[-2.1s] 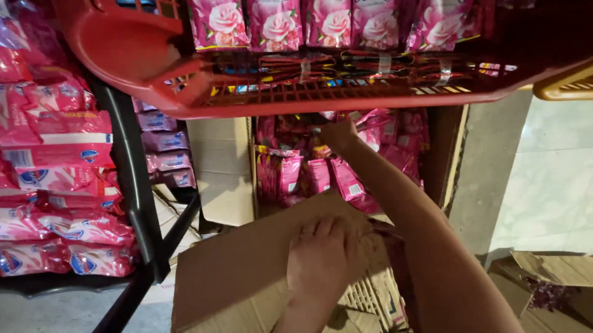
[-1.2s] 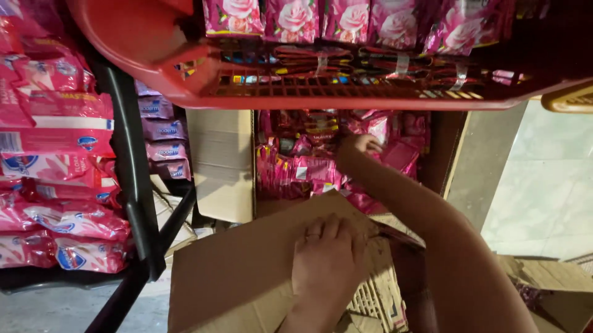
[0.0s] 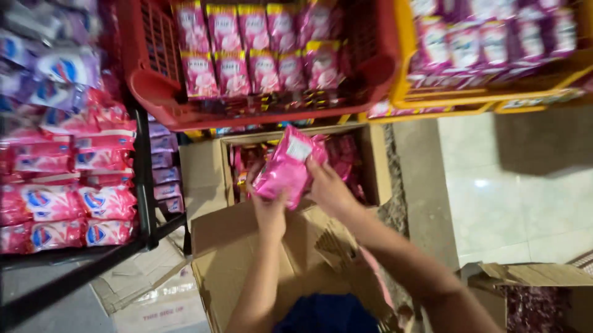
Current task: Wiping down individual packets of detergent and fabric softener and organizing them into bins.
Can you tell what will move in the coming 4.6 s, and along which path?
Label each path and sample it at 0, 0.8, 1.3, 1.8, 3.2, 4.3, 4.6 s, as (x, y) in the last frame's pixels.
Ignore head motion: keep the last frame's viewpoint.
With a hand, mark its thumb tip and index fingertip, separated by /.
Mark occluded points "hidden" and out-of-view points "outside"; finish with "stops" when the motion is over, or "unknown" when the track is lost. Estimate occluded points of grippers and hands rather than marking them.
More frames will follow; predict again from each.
pink Downy sachet bundle: (289, 166) (274, 239) (259, 255) (279, 250) (283, 245) (270, 278) (284, 245)
blue cloth: (324, 314) (308, 322) (292, 303) (300, 332) outside (312, 326) outside
left hand: (289, 187)/(255, 165) (255, 258)/(260, 239) (261, 282)/(247, 258) (262, 282)/(255, 258) (265, 280)/(256, 255) (275, 295)/(254, 262) (266, 283)/(260, 262)
right hand: (306, 174)/(310, 156) (313, 329)/(306, 309) (293, 274)/(289, 268) (266, 310)/(266, 289) (263, 319)/(262, 302) (280, 281)/(283, 270) (267, 320)/(268, 304)

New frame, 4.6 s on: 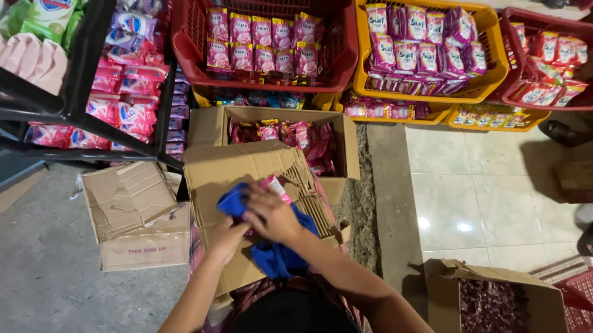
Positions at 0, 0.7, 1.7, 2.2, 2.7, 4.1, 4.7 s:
pink Downy sachet bundle: (269, 196) (258, 205) (259, 210) (266, 200) (275, 205) (274, 188) (266, 204)
blue cloth: (276, 239) (290, 230) (278, 238) (277, 238) (296, 220) (286, 236) (288, 237)
left hand: (250, 222)/(247, 211) (259, 223)/(233, 190) (263, 223)/(252, 206) (264, 219)/(257, 212) (268, 241)/(275, 211) (268, 226)/(238, 188) (270, 225)/(241, 189)
right hand: (249, 211)/(250, 202) (285, 177)/(284, 176) (262, 200)/(262, 186) (262, 202)/(260, 191) (307, 165)/(302, 171) (262, 212)/(260, 196) (275, 192)/(274, 188)

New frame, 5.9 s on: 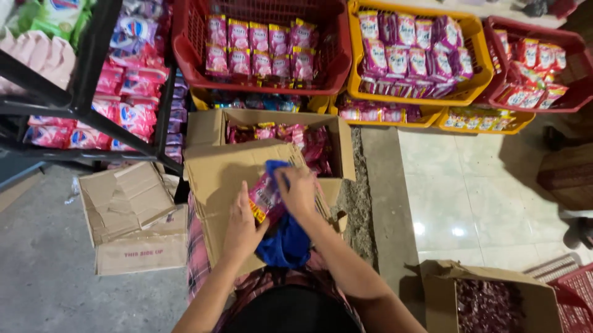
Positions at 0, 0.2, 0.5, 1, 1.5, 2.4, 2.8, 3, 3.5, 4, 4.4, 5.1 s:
pink Downy sachet bundle: (265, 195) (273, 184) (263, 199) (268, 183) (257, 202) (255, 197) (255, 200) (264, 181) (263, 186) (252, 204) stops
right hand: (276, 178)/(276, 174) (261, 199)/(260, 191) (272, 182)/(274, 177) (257, 203)/(258, 195) (258, 192)/(261, 187) (255, 195)/(257, 190) (259, 188)/(263, 180) (250, 208)/(250, 198) (254, 203)/(255, 195) (258, 195)/(259, 182) stops

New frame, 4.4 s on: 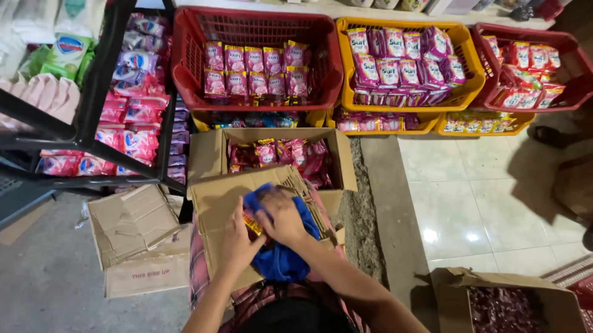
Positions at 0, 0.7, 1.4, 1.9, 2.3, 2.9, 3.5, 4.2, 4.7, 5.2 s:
pink Downy sachet bundle: (254, 218) (252, 221) (258, 213) (255, 219) (257, 217) (264, 212) (265, 210) (226, 132) (224, 81) (224, 74)
left hand: (264, 236)/(237, 197) (264, 235)/(235, 196) (264, 238)/(236, 199) (265, 237)/(235, 199) (265, 236)/(236, 198) (273, 245)/(259, 210) (274, 245)/(266, 210) (218, 149)/(216, 140) (219, 95)/(216, 89) (233, 95)/(222, 70)
right hand: (258, 215)/(259, 203) (257, 218)/(256, 204) (264, 219)/(257, 209) (261, 213)/(262, 201) (268, 204)/(267, 192) (294, 193)/(288, 194) (287, 202)/(286, 198) unknown

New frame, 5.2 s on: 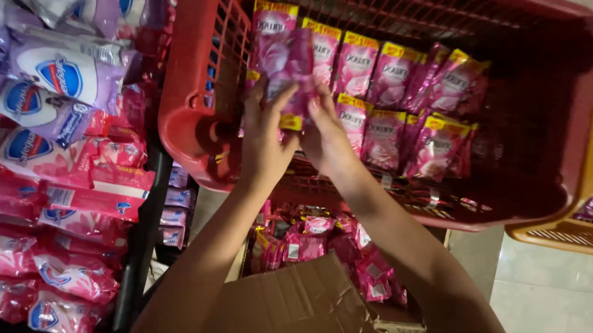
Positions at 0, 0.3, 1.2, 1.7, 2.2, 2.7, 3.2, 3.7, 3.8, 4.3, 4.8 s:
pink Downy sachet bundle: (287, 79) (291, 70) (337, 79) (289, 51) (301, 69) hidden hidden hidden hidden hidden (288, 41)
pink Downy sachet bundle: hidden hidden hidden hidden hidden hidden (270, 265) (270, 265) (279, 261) (302, 247) outside
torn flat cardboard sheet: (292, 301) (292, 301) (292, 301) (292, 301) (292, 301) (292, 301) outside outside outside outside outside
left hand: (294, 130)/(287, 80) (296, 117)/(261, 74) (328, 108)/(308, 61) (293, 87)/(269, 29) (294, 114)/(287, 61) (349, 292)/(325, 219) outside/(338, 330) outside/(354, 332) outside/(339, 310) (351, 317)/(321, 271) (334, 325)/(331, 286)
right hand: (319, 99)/(310, 75) (320, 96)/(308, 78) (378, 47)/(333, 57) (291, 40)/(290, 26) (308, 72)/(311, 57) outside/(347, 314) outside (274, 251)/(271, 257) (266, 269)/(256, 260) (318, 256)/(315, 246) outside

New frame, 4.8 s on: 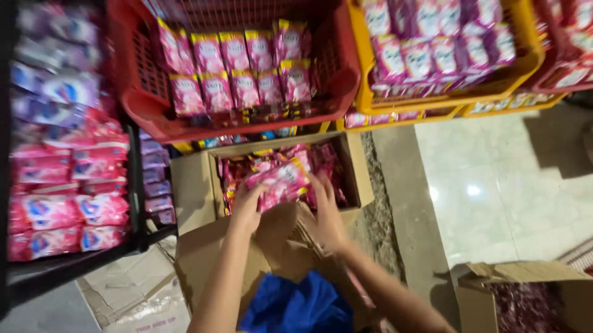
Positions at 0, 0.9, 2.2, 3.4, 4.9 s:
blue cloth: (295, 303) hidden (288, 303) (295, 303) (298, 283)
pink Downy sachet bundle: (280, 183) (257, 244) (265, 246) (249, 264) (266, 292)
left hand: (263, 185)/(260, 173) (240, 254)/(236, 243) (251, 262)/(242, 246) (251, 266)/(237, 248) (265, 315)/(255, 282)

